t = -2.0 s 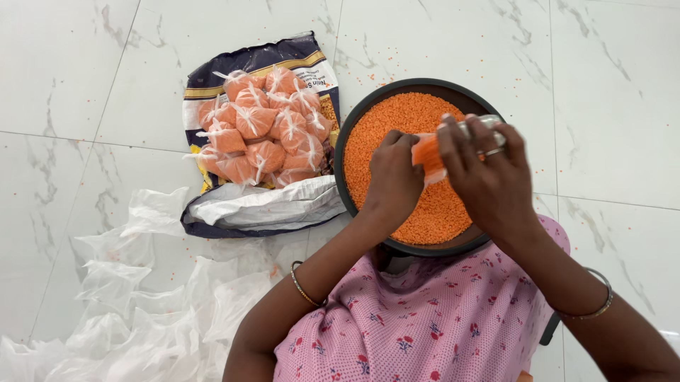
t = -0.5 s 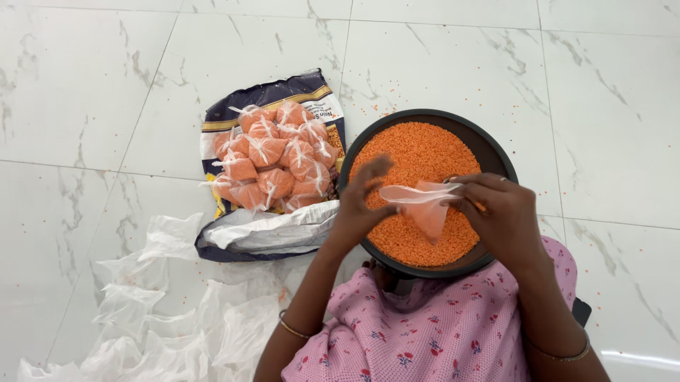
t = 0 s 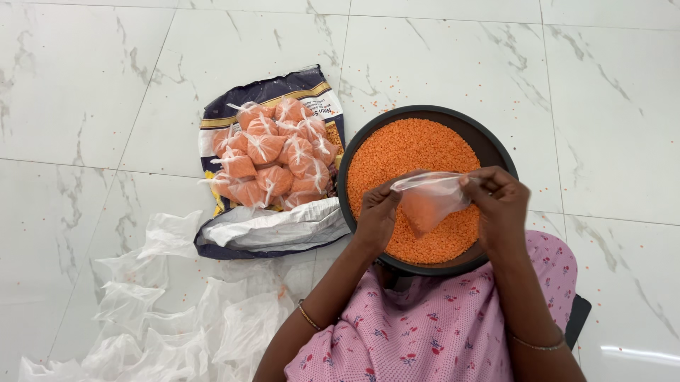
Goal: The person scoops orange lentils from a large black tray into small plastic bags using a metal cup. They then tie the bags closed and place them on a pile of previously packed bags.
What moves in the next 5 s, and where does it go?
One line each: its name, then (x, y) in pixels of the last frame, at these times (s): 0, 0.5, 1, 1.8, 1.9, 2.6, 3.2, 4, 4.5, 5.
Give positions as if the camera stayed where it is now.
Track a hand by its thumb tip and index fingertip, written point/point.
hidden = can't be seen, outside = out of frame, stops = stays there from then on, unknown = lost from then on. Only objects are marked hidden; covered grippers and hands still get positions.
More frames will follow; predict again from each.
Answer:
small clear plastic bag: (427, 202) (417, 220) (414, 222) (418, 219) (417, 220) (414, 223) (412, 226) (426, 215) (427, 199) (439, 194)
left hand: (400, 188)/(412, 175) (414, 203)/(408, 189) (410, 203)/(411, 202) (422, 221)/(422, 206) (420, 219)/(421, 206) (421, 210)/(426, 203) (417, 217)/(418, 217) (429, 219)/(424, 216) (424, 222)/(424, 221) (439, 213)/(441, 204)
right hand: (463, 181)/(467, 177) (417, 214)/(416, 198) (430, 205)/(428, 202) (424, 207)/(425, 202) (420, 211)/(421, 207) (430, 204)/(431, 206) (420, 223)/(430, 211) (437, 210)/(427, 195) (448, 192)/(448, 193) (442, 203)/(444, 210)

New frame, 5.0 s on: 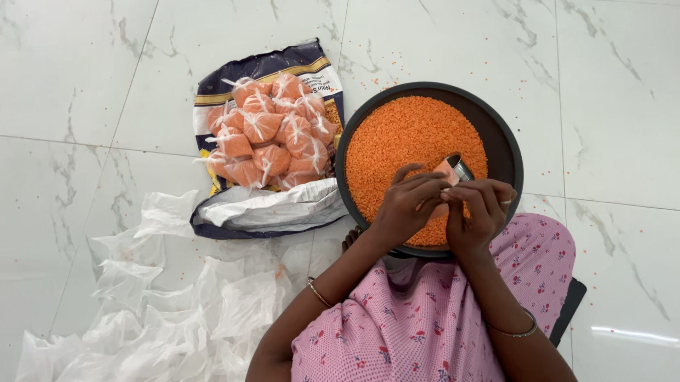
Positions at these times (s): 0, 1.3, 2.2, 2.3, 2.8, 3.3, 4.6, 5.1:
small clear plastic bag: (445, 177) (271, 139) stops
small clear plastic bag: hidden hidden (276, 178) (359, 161) (416, 174) (396, 158) (391, 160) (401, 155)
left hand: (444, 196)/(446, 187) (180, 318)/(147, 313) (286, 168)/(277, 151) (376, 169)/(385, 147) (413, 194)/(422, 176) (395, 172)/(394, 150) (400, 169)/(388, 146) (411, 161)/(409, 136)
right hand: (447, 186)/(450, 194) (441, 179)/(446, 183) (434, 179)/(437, 182) (434, 184)/(435, 179) (459, 167)/(463, 170) (434, 171)/(450, 156) (413, 201)/(426, 169) (430, 184)/(444, 149)

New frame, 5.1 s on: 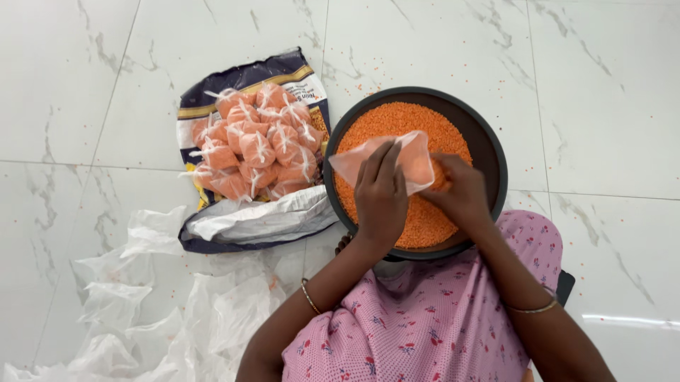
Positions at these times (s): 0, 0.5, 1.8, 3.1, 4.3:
small steel cup: (438, 175) (454, 148) (440, 173) (462, 136) (454, 167)
small clear plastic bag: (389, 161) (393, 163) (406, 165) (419, 164) (410, 170)
left hand: (398, 167)/(396, 143) (414, 175)/(410, 142) (383, 172)/(394, 161) (396, 180)/(401, 141) (374, 166)/(373, 155)
right hand: (418, 189)/(430, 155) (450, 173)/(463, 116) (431, 160)/(436, 160) (448, 153)/(465, 124) (434, 172)/(433, 161)

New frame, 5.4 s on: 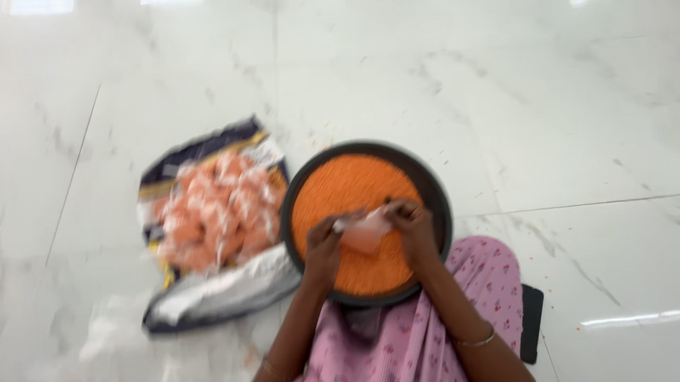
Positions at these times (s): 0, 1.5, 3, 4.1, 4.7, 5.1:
small clear plastic bag: (364, 230) (363, 262) (362, 244) (367, 255) (367, 260) (366, 236)
left hand: (343, 226)/(352, 221) (354, 244)/(360, 248) (355, 246)/(353, 243) (359, 247)/(356, 239) (358, 255)/(357, 248) (359, 259)/(361, 250)
right hand: (385, 212)/(387, 213) (358, 245)/(359, 243) (357, 248)/(365, 241) (361, 243)/(359, 234) (361, 238)/(362, 244) (372, 222)/(378, 225)

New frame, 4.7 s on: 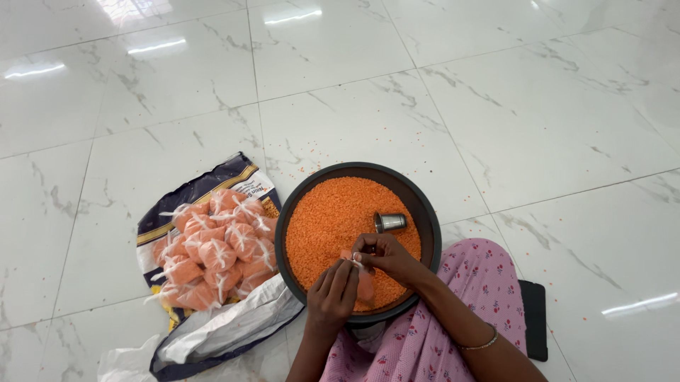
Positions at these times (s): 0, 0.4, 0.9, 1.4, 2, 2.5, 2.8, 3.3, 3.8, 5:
small clear plastic bag: (360, 276) (359, 253) (356, 242) (351, 268) (164, 300) (180, 295) stops
small clear plastic bag: hidden hidden hidden hidden hidden hidden hidden (162, 329) (354, 229) (326, 206)
left hand: (353, 272)/(352, 265) (354, 277)/(355, 267) (354, 265)/(353, 260) (330, 261)/(330, 268) (179, 289)/(177, 293) outside unknown
right hand: (355, 255)/(357, 261) (365, 239)/(371, 241) (370, 238)/(371, 240) (381, 247)/(381, 248) (528, 304)/(544, 298) (510, 315)/(544, 317) (505, 309)/(542, 309) (499, 254)/(540, 243) (354, 230)/(358, 217) (345, 246)/(346, 232)

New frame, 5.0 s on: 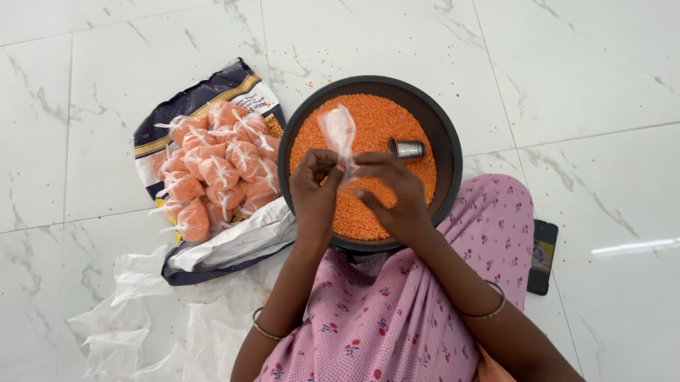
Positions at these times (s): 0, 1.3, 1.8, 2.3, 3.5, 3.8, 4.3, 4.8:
small steel cup: (406, 150) (371, 172) (394, 166) hidden (394, 129) (382, 120) (406, 144) (386, 156)
small clear plastic bag: (339, 138) (329, 152) (329, 149) (331, 149) (383, 155) (378, 155) (370, 156) (363, 173)
left hand: (348, 165)/(343, 161) (317, 167)/(312, 164) (320, 166)/(309, 146) (324, 161)/(318, 151) (380, 168)/(358, 122) (375, 161)/(364, 128) (360, 171)/(352, 139) (337, 172)/(346, 166)
right hand: (359, 187)/(361, 171) (372, 182)/(368, 164) (388, 168)/(386, 159) (371, 194)/(368, 155) (394, 138)/(389, 98) (369, 148)/(355, 125) (405, 151)/(412, 128) (377, 172)/(371, 161)

